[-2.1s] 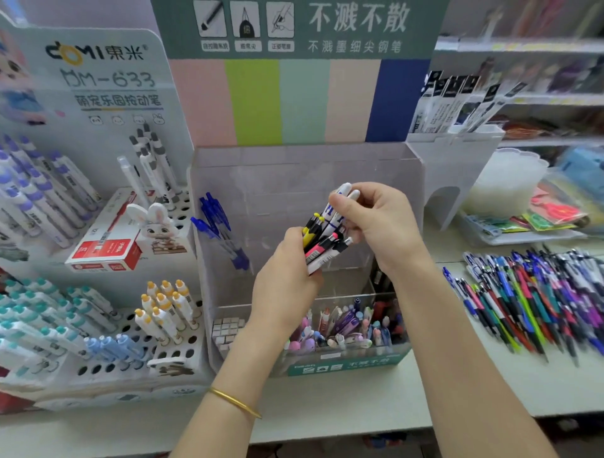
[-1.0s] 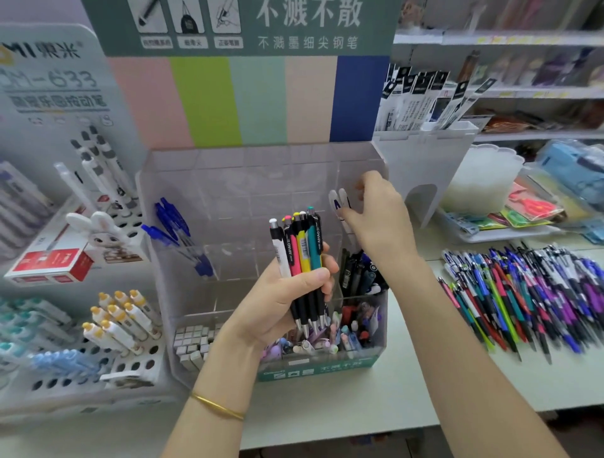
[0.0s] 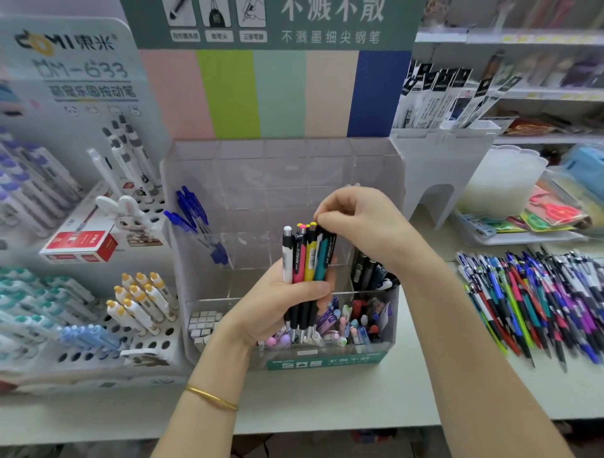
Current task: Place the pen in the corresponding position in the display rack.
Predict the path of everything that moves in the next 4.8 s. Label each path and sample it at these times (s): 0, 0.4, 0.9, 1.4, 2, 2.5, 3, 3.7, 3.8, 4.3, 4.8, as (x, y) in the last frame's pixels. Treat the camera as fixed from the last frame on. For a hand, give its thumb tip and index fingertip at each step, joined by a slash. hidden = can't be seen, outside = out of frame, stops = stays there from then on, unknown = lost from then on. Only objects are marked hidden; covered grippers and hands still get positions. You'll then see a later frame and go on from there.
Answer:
bunch of assorted pens: (306, 274) (300, 274) (265, 244) (184, 220) (173, 207) (186, 207) (178, 213) (174, 216) (172, 217) (159, 215) (169, 209)
pair of white and black click pens: (288, 264) (334, 194) (276, 206) (189, 103) (179, 135) (182, 135) (182, 135) (182, 135) (182, 135) (181, 137) (187, 155)
pair of yellow and black click pens: (311, 260) (306, 259) (269, 229) (179, 192) (174, 177) (199, 178) (241, 111) (222, 147) stops
pair of yellow and black click pens: hidden hidden hidden hidden hidden hidden (194, 204) (196, 195) (194, 194) (187, 195) (203, 193)
pair of pink and black click pens: (299, 263) (295, 259) (256, 221) (167, 197) (151, 188) (162, 188) (154, 192) (147, 195) (146, 195) (133, 195) (145, 187)
teal and black click pen: (322, 259) (317, 257) (277, 224) (195, 190) (166, 186) (182, 190) (174, 199) (171, 197) (168, 198) (157, 196) (169, 193)
left hand: (335, 291)/(337, 270) (329, 288)/(331, 267) (290, 246)/(286, 229) (209, 211)/(204, 205) (195, 204)/(198, 185) (212, 194)/(226, 185) (201, 197)/(201, 186) (197, 203)/(206, 186) (195, 202)/(204, 185) (181, 201)/(194, 182) (197, 211)/(205, 185)
right hand: (321, 214)/(314, 219) (340, 164)/(340, 164) (254, 183)/(263, 183) (183, 64)/(187, 62) (179, 125)/(186, 107) (192, 157)/(201, 162) (266, 68)/(262, 76) (237, 128)/(242, 109) (218, 138)/(223, 132) (210, 131)/(207, 140) (160, 165)/(170, 183)

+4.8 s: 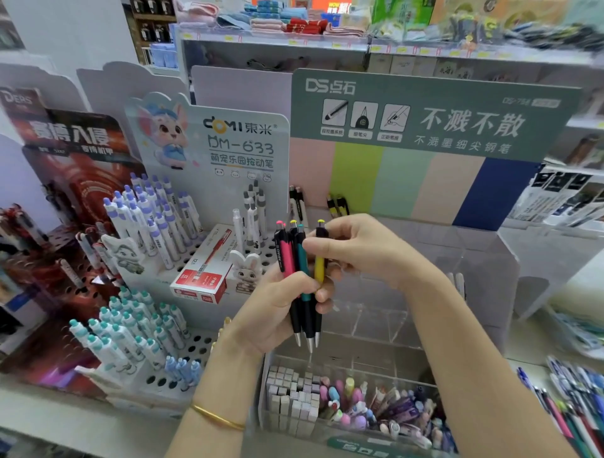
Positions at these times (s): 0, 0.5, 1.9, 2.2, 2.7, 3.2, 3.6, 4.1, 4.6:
bunch of assorted pens: (300, 279) (311, 276) (359, 265) (364, 282) hidden hidden hidden hidden hidden
pair of yellow and black click pens: (320, 263) (346, 249) (345, 225) stops
pair of pink and black click pens: (286, 257) (300, 251) (363, 244) (397, 207) (389, 229) (387, 235) stops
teal and black click pen: (303, 264) (315, 266) (368, 261) (366, 273) (356, 281) (378, 289) (477, 240) (421, 239) (421, 239)
left hand: (324, 286)/(335, 263) (341, 276)/(354, 258) (377, 275)/(384, 278) (381, 278)/(389, 278) (370, 277)/(382, 272) (387, 289)/(394, 265) (410, 315)/(415, 297) (416, 308)/(428, 294) (584, 364)/outside
right hand: (302, 240)/(305, 255) (344, 215)/(341, 222) (373, 222)/(375, 217) (414, 182)/(410, 183) (384, 207)/(390, 208) (403, 247)/(399, 253) (497, 223)/(495, 221) (435, 224)/(439, 216) outside

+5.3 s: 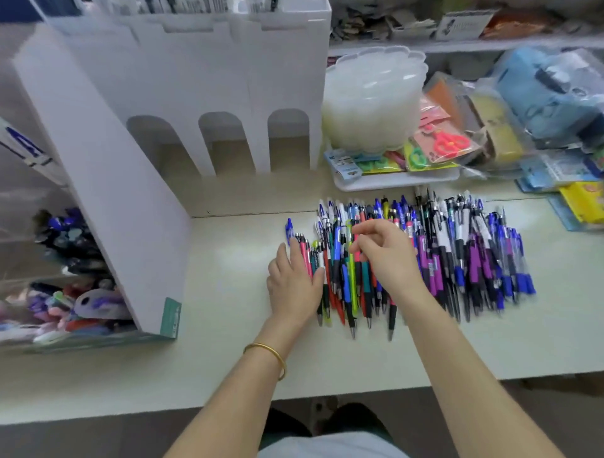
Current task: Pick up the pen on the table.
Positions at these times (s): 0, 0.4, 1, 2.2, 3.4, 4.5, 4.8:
bunch of assorted pens: (304, 264) (302, 260) (278, 256) (305, 261) (294, 256) (288, 242) (300, 237)
pair of red pens with black tops: hidden hidden hidden hidden (329, 292) (307, 271) (315, 271)
lime green pen: hidden (325, 286) (325, 286) (326, 299) hidden (305, 281) (311, 279)
left hand: (319, 265)/(290, 236) (319, 265)/(285, 235) (281, 264)/(257, 230) (323, 252)/(292, 244) (303, 264)/(274, 241) (291, 234)/(272, 225) (320, 230)/(286, 219)
right hand: (363, 237)/(352, 228) (357, 231)/(345, 222) (353, 225)/(344, 215) (358, 234)/(347, 225) (344, 256)/(325, 258) stops

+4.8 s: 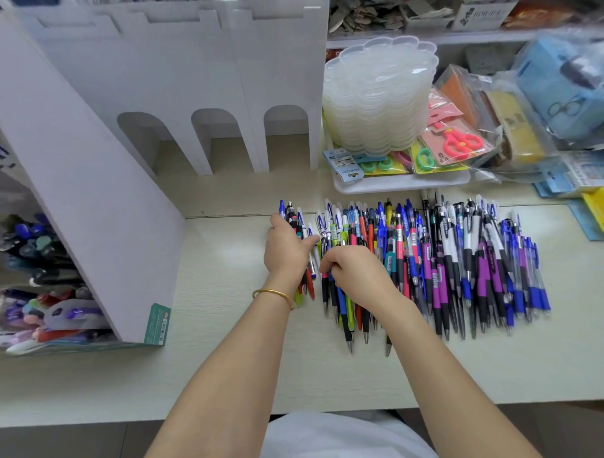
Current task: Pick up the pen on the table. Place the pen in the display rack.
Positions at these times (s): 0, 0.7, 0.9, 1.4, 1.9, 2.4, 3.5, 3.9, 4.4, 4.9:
bunch of assorted pens: (295, 241) (291, 241) (289, 239) (275, 251) (280, 202) (306, 189) outside outside outside outside
pair of red pens with black tops: (310, 279) (297, 261) (293, 256) (284, 244) (304, 195) (336, 166) outside outside outside outside
pair of white capped pens with blue marks: (311, 247) (293, 238) (288, 235) (275, 228) (265, 197) (305, 179) outside outside outside outside
lime green pen: (298, 293) hidden hidden hidden hidden (292, 141) outside hidden hidden hidden
left hand: (317, 234)/(282, 221) (294, 256)/(267, 218) (288, 252)/(268, 221) (287, 252)/(268, 238) (311, 205)/(276, 162) (335, 210)/(299, 154) outside outside outside outside
right hand: (339, 263)/(319, 266) (339, 263)/(317, 266) (339, 266)/(317, 269) (338, 264)/(317, 266) (309, 224)/(275, 225) (307, 184)/(282, 176) outside outside outside outside

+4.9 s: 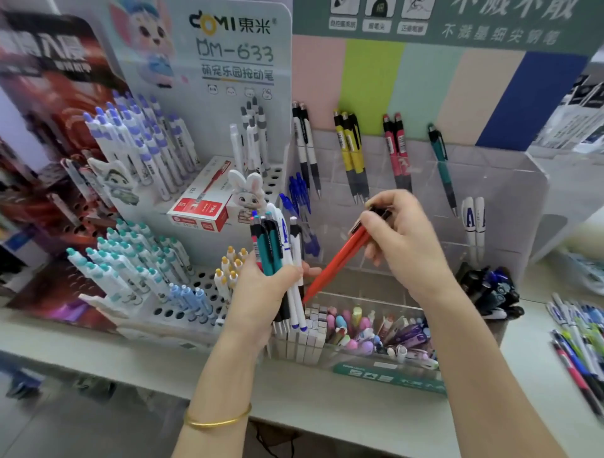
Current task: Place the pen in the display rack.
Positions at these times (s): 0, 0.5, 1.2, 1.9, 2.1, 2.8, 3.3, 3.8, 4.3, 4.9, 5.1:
bunch of assorted pens: (278, 267) (260, 284) (316, 284) (424, 305) (444, 316) (397, 300) (382, 295) (381, 292) (374, 293) (356, 275) (344, 261)
pair of red pens with black tops: (342, 257) (319, 244) (300, 268) stops
pair of white capped pens with blue marks: (287, 263) (267, 277) (324, 273) (436, 289) (457, 294) (501, 234) (426, 283) (407, 282) stops
few white and black click pens: (297, 255) (280, 278) (336, 287) (446, 315) (464, 329) (410, 288) (396, 288) (393, 285) (391, 285) (382, 272) (370, 252)
lime green pen: hidden hidden (330, 238) (418, 375) (440, 388) (419, 259) (408, 251) (406, 247) (393, 241) (376, 233) (364, 213)
left hand: (301, 267)/(297, 252) (284, 286)/(283, 264) (339, 297)/(341, 283) (457, 323)/(457, 304) (477, 338)/(470, 314) (432, 318)/(418, 299) (411, 306)/(415, 287) (411, 307)/(410, 294) (403, 300)/(406, 296) (389, 273)/(393, 267) (375, 252)/(383, 243)
right hand: (366, 211)/(369, 206) (327, 219)/(329, 214) (322, 241)/(319, 220) (444, 254)/(442, 247) (465, 253)/(456, 246) (534, 195)/(531, 188) (418, 270)/(423, 267) (432, 243)/(424, 225) (378, 259)/(387, 245) (375, 240)/(380, 236) (364, 218)/(368, 216)

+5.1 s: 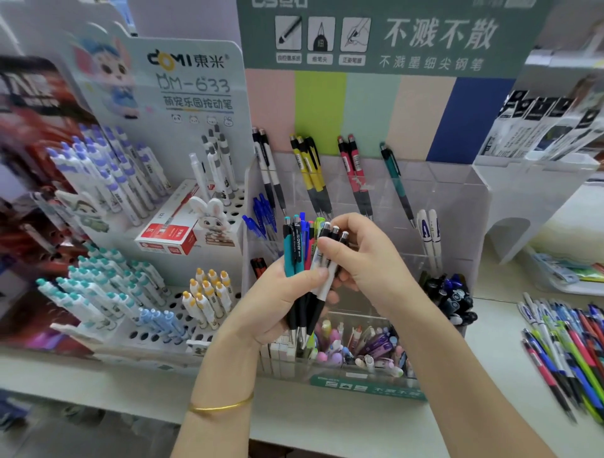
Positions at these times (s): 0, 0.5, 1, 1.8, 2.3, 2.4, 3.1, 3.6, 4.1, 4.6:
bunch of assorted pens: (301, 279) (250, 221) (237, 198) (233, 210) (234, 213) (233, 213) (264, 236) (295, 259) (298, 259) (238, 240)
few white and black click pens: (325, 269) (291, 190) (291, 145) (281, 165) (271, 162) stops
lime green pen: (318, 231) (262, 228) (250, 202) (246, 212) (247, 215) (248, 217) (292, 232) (325, 261) (331, 259) (341, 263)
left hand: (328, 269)/(339, 259) (274, 207)/(282, 209) (260, 189)/(256, 185) (259, 197)/(256, 188) (259, 201)/(258, 191) (258, 204)/(258, 192) (293, 234)/(307, 208) (316, 258)/(340, 239) (319, 254)/(328, 233) (258, 232)/(255, 222)
right hand: (318, 237)/(322, 234) (301, 153)/(300, 152) (298, 95)/(297, 91) (263, 131)/(268, 116) (283, 140)/(272, 122) (277, 130)/(271, 120) (286, 180)/(290, 196) (323, 206)/(317, 221) (327, 211)/(319, 214) (335, 244)/(329, 237)

